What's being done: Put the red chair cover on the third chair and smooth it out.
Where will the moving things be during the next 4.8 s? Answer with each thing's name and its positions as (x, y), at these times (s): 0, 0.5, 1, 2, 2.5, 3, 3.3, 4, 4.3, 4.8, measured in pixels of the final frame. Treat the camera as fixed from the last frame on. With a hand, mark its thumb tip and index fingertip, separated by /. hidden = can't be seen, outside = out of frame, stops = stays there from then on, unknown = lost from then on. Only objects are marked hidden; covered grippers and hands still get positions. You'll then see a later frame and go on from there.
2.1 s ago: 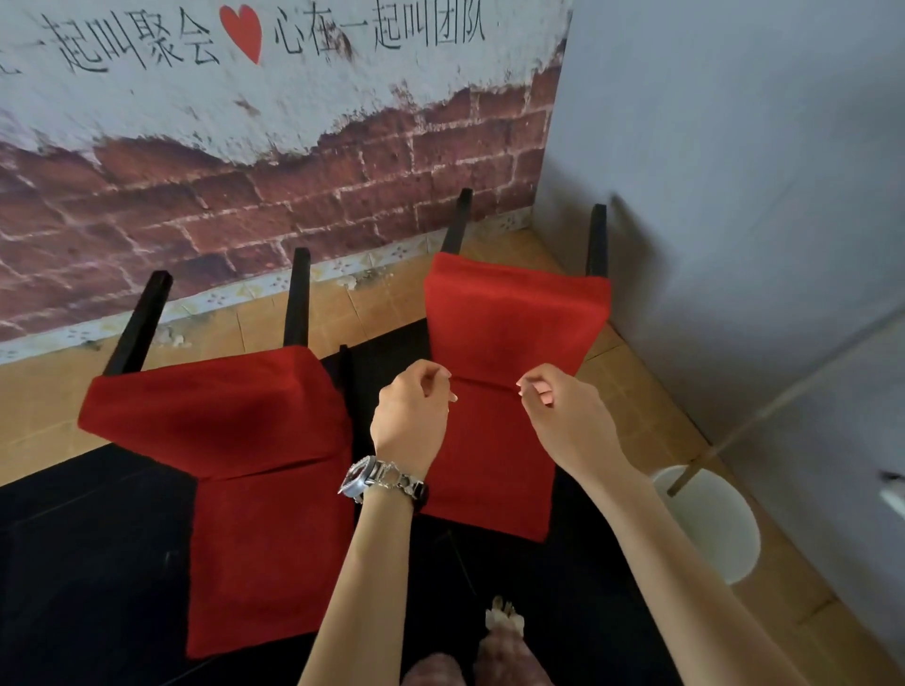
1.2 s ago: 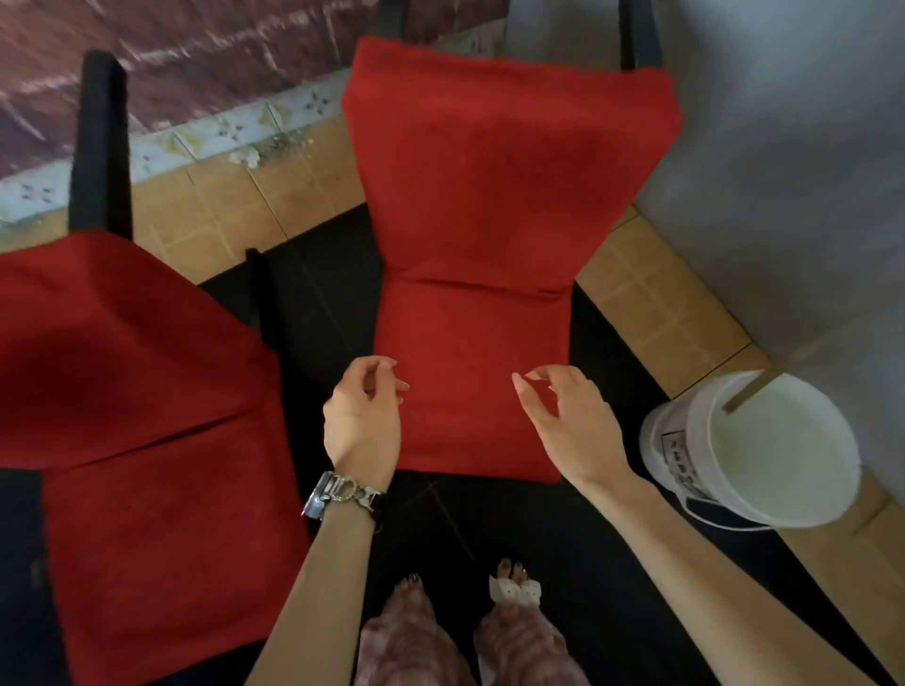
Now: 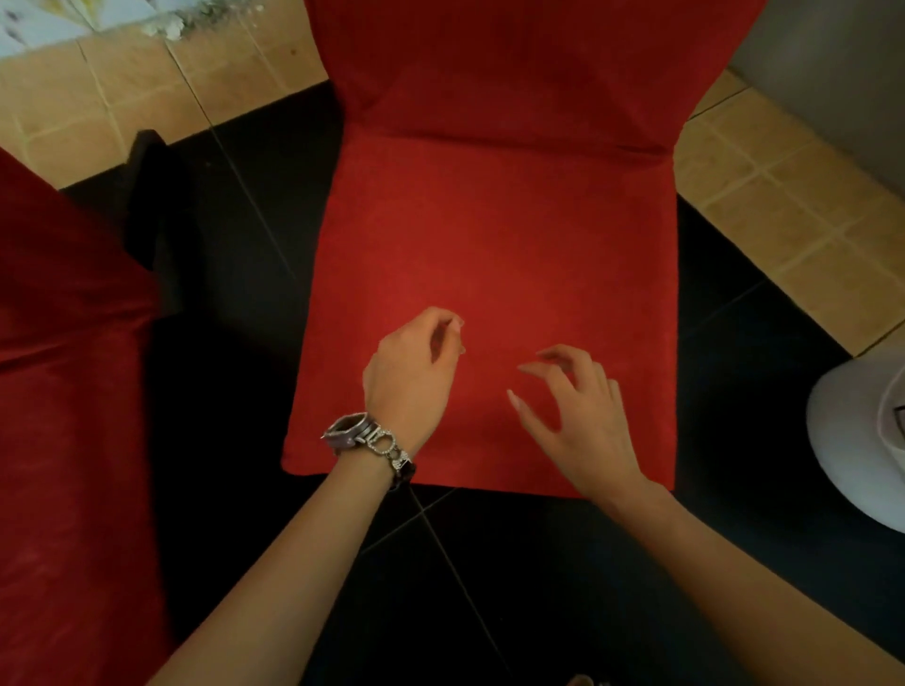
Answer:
red covered chair with black legs: (502, 198) (502, 198) (505, 224) (491, 183) (486, 149) (488, 150) (494, 118) (504, 58) outside outside
left hand: (453, 317)/(467, 321) (388, 339)/(336, 296) (358, 353)/(343, 366) (321, 345)/(313, 368) (257, 244)/(256, 320) outside/(115, 307) unknown
right hand: (515, 398)/(522, 370) (516, 397)/(556, 355) (639, 407)/(668, 414) (677, 400)/(653, 423) (800, 324)/(729, 395) outside/(887, 437) outside unknown

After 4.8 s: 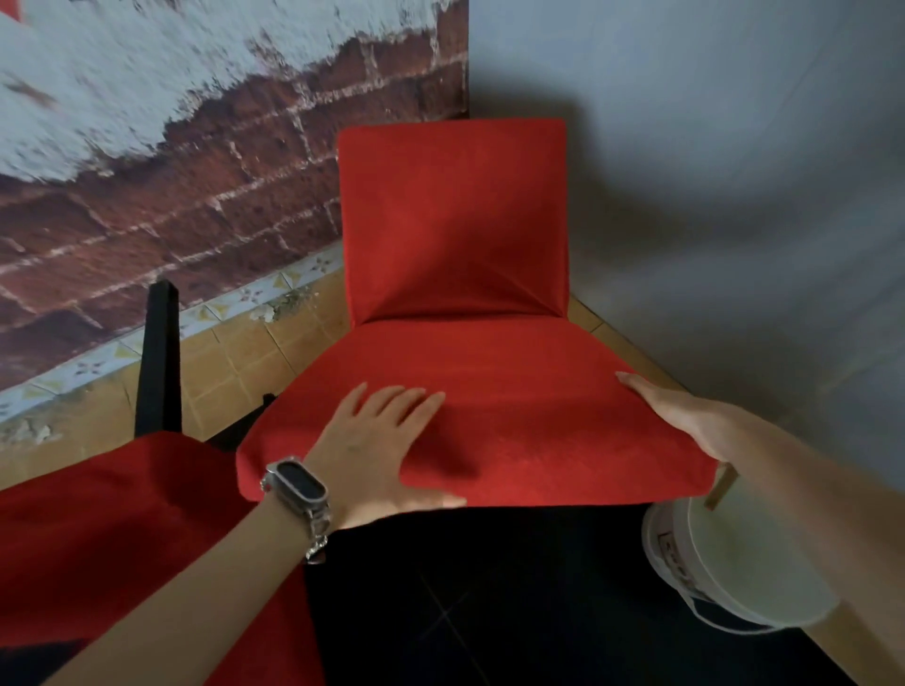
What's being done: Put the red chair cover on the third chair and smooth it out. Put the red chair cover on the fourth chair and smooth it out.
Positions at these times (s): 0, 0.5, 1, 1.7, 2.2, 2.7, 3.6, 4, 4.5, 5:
red covered chair with black legs: (460, 332) (456, 238) (459, 204) (466, 218) (473, 196) (468, 168) (457, 124) (456, 254) stops
left hand: (461, 492)/(440, 388) (458, 318)/(426, 249) (428, 284)/(430, 197) (420, 302)/(442, 237) (467, 243)/(430, 191) (426, 111)/(414, 159) (410, 93)/(411, 130) (422, 102)/(404, 73) (248, 129)/(251, 134) outside
right hand: (613, 365)/(632, 399) (530, 244)/(548, 258) (524, 283)/(518, 205) (542, 304)/(520, 237) (492, 224)/(525, 190) (523, 111)/(533, 150) (534, 83)/(536, 125) (505, 94)/(512, 94) (425, 114)/(425, 115) (249, 397)/(258, 360)

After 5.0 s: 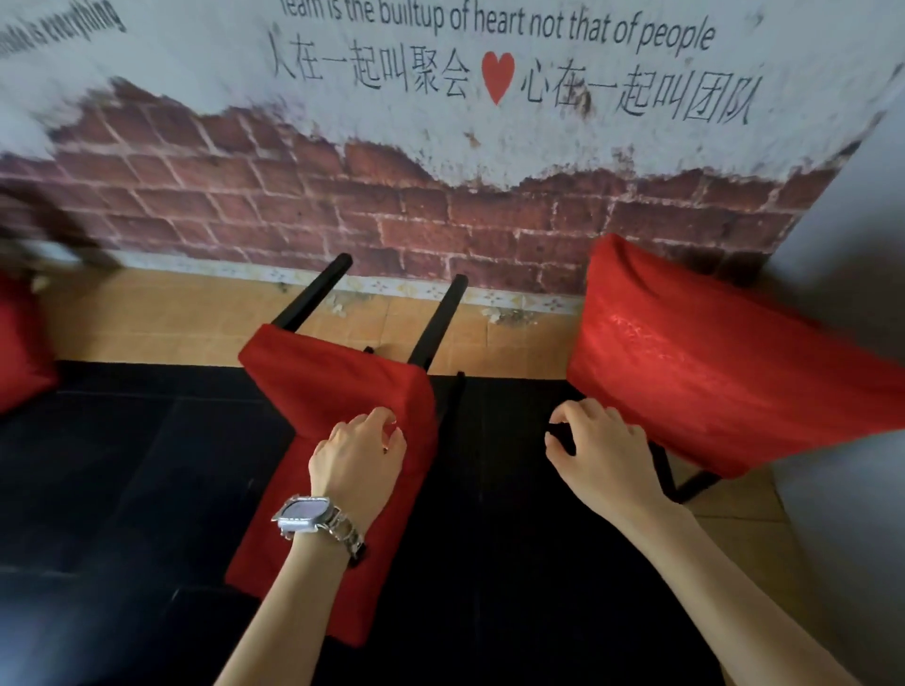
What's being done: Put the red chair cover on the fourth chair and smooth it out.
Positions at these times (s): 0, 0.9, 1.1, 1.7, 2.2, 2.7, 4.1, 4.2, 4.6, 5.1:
red covered chair with black legs: (332, 424) (332, 424) (332, 424) (332, 424) (332, 424) (332, 424) (332, 424) (332, 424) (343, 508) (341, 511)
left hand: (397, 419)/(395, 411) (159, 482)/(170, 488) (162, 488)/(174, 494) (153, 533)/(163, 537) (179, 544)/(185, 541) (254, 584)/(251, 577) (308, 560)/(276, 557) (307, 560)/(264, 575) (294, 568)/(272, 607) (295, 570)/(289, 589)
right hand: (545, 427)/(551, 409) (323, 493)/(331, 490) (325, 494)/(333, 491) (321, 511)/(328, 512) (296, 540)/(306, 532) (333, 589)/(358, 570) (348, 573)/(359, 557) (351, 573)/(368, 548) (359, 571)/(397, 563) (345, 592)/(358, 604)

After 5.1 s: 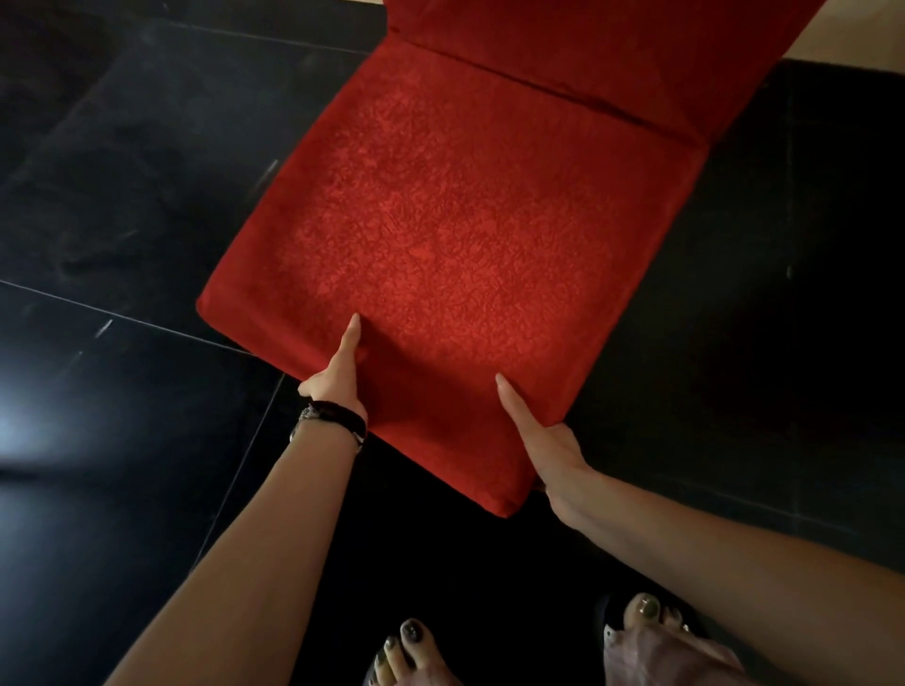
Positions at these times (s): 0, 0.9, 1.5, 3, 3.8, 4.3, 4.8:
red covered chair with black legs: (488, 198) (507, 208) (509, 198) (610, 39) outside outside outside
left hand: (359, 311)/(337, 364) (344, 264)/(360, 328) (301, 175)/(330, 300) unknown
right hand: (492, 380)/(512, 418) (564, 343)/(564, 391) (609, 269)/(604, 365) unknown

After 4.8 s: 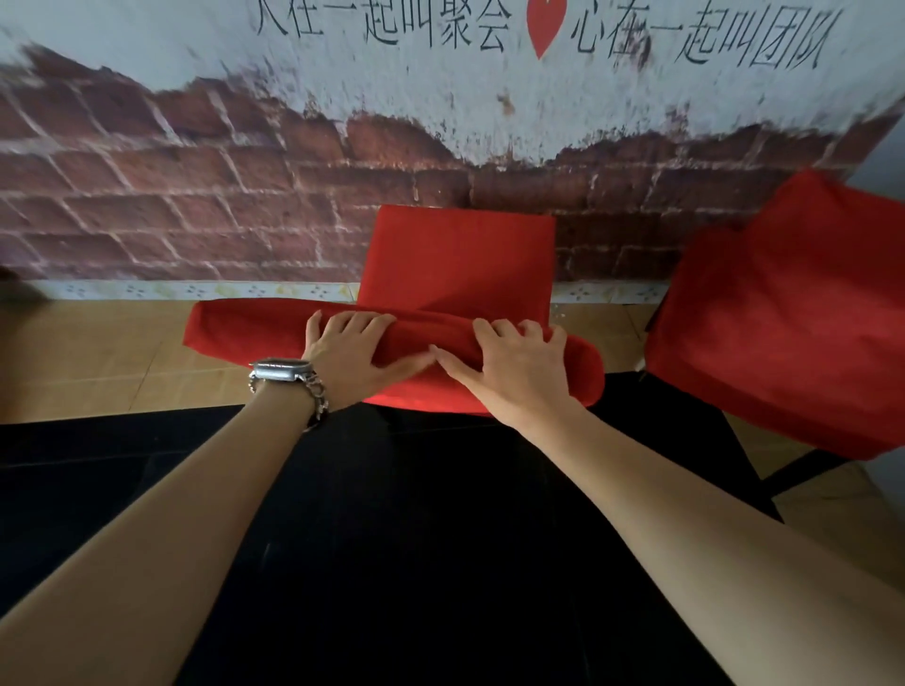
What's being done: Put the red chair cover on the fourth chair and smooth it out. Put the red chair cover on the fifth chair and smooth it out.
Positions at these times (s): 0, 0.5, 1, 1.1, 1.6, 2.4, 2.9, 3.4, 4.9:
red covered chair with black legs: (438, 311) (445, 301) (449, 286) (453, 288) (468, 288) (461, 283) (461, 283) (461, 283) hidden
left hand: (428, 360)/(391, 312) (393, 256)/(399, 281) (409, 196)/(409, 229) (411, 189)/(412, 222) (424, 208)/(415, 199) (140, 91)/(152, 102) outside outside outside
right hand: (439, 353)/(481, 332) (481, 255)/(499, 291) (501, 201)/(507, 237) (502, 194)/(508, 229) (495, 200)/(505, 218) (287, 107)/(274, 104) outside outside outside

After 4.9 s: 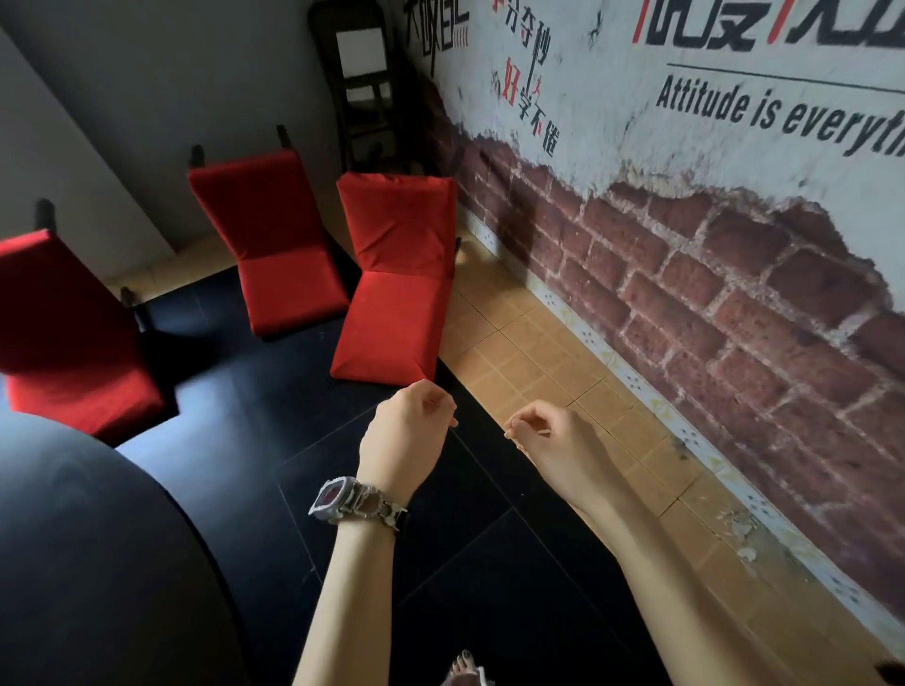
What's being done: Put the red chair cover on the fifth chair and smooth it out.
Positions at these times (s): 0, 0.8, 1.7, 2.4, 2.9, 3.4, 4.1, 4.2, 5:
left hand: (443, 397)/(459, 406) (422, 257)/(433, 259) (380, 176)/(387, 178) (337, 152)/(343, 159) (349, 178)/(353, 182) (352, 244)/(354, 246) (364, 309)/(365, 311) (366, 314)/(368, 313) (370, 331)/(349, 317)
right hand: (514, 418)/(507, 428) (473, 261)/(467, 268) (413, 182)/(409, 189) (375, 172)/(372, 177) (378, 197)/(375, 202) (386, 251)/(405, 248) (392, 325)/(405, 318) (393, 332)/(408, 323) (404, 342)/(426, 330)

